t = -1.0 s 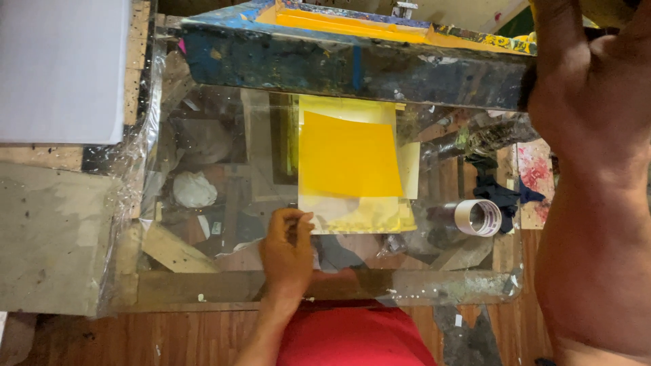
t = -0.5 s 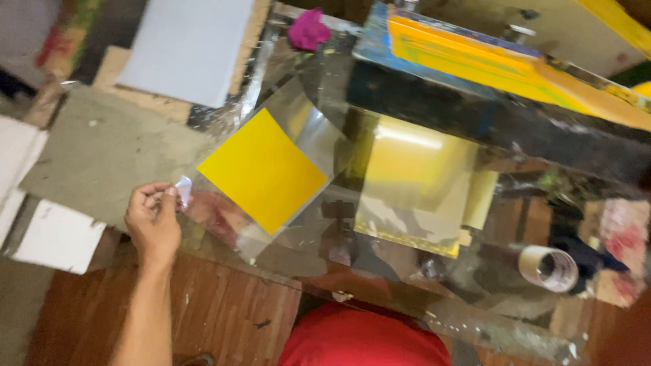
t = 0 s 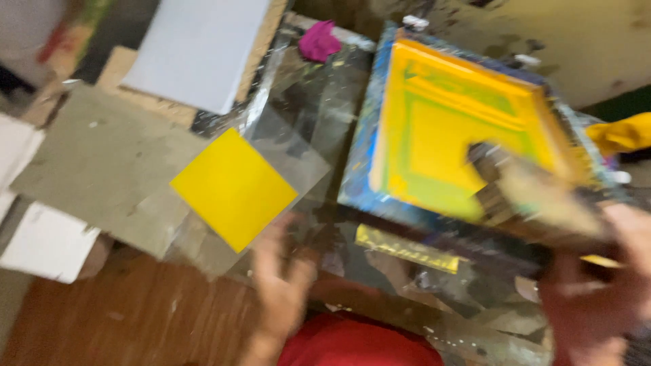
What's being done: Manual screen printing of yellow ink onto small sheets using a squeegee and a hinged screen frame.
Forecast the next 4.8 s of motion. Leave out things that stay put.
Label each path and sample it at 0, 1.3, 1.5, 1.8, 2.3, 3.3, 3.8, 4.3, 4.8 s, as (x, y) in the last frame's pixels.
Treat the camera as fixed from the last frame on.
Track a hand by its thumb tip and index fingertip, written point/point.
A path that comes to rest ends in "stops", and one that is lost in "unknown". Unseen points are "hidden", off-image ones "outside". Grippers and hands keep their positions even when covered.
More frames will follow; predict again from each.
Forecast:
hinged blue screen frame with yellow ink: (468, 142) (439, 161) (437, 161) (438, 162) (434, 161) (432, 157) (431, 158) (446, 159) (526, 124)
wooden squeegee: (544, 201) (442, 228) (444, 250) (440, 260) (459, 123) (432, 207) (451, 127) (472, 197) outside
left hand: (303, 252)/(280, 220) (361, 276)/(336, 280) (363, 276)/(345, 276) (363, 275)/(344, 273) (360, 270)/(352, 263) (352, 260)/(346, 254) (351, 263)/(343, 254) (365, 275)/(346, 272) (385, 242)/(366, 219)
right hand: (568, 235)/(597, 220) (445, 235)/(434, 214) (449, 269)/(436, 236) (444, 273)/(430, 243) (455, 134)/(452, 108) (428, 228)/(421, 191) (438, 145)/(441, 109) (487, 203)/(483, 183) outside

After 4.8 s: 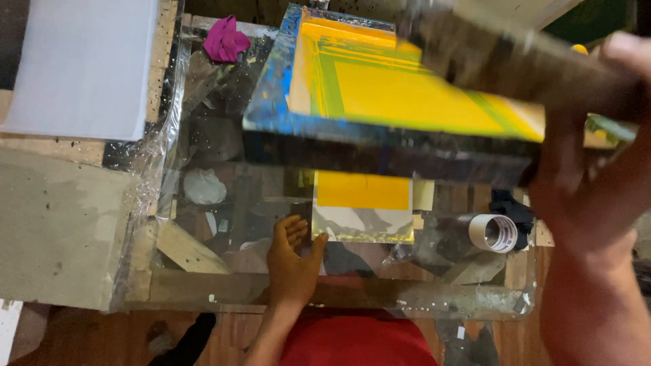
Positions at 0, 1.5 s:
hinged blue screen frame with yellow ink: (407, 97) (414, 75)
wooden squeegee: (529, 61) (646, 54)
clear sheet with yellow printed square: (363, 190) (328, 181)
left hand: (325, 238)/(303, 220) (258, 235)/(254, 227)
right hand: (572, 93)/(608, 56) (584, 25)/(627, 14)

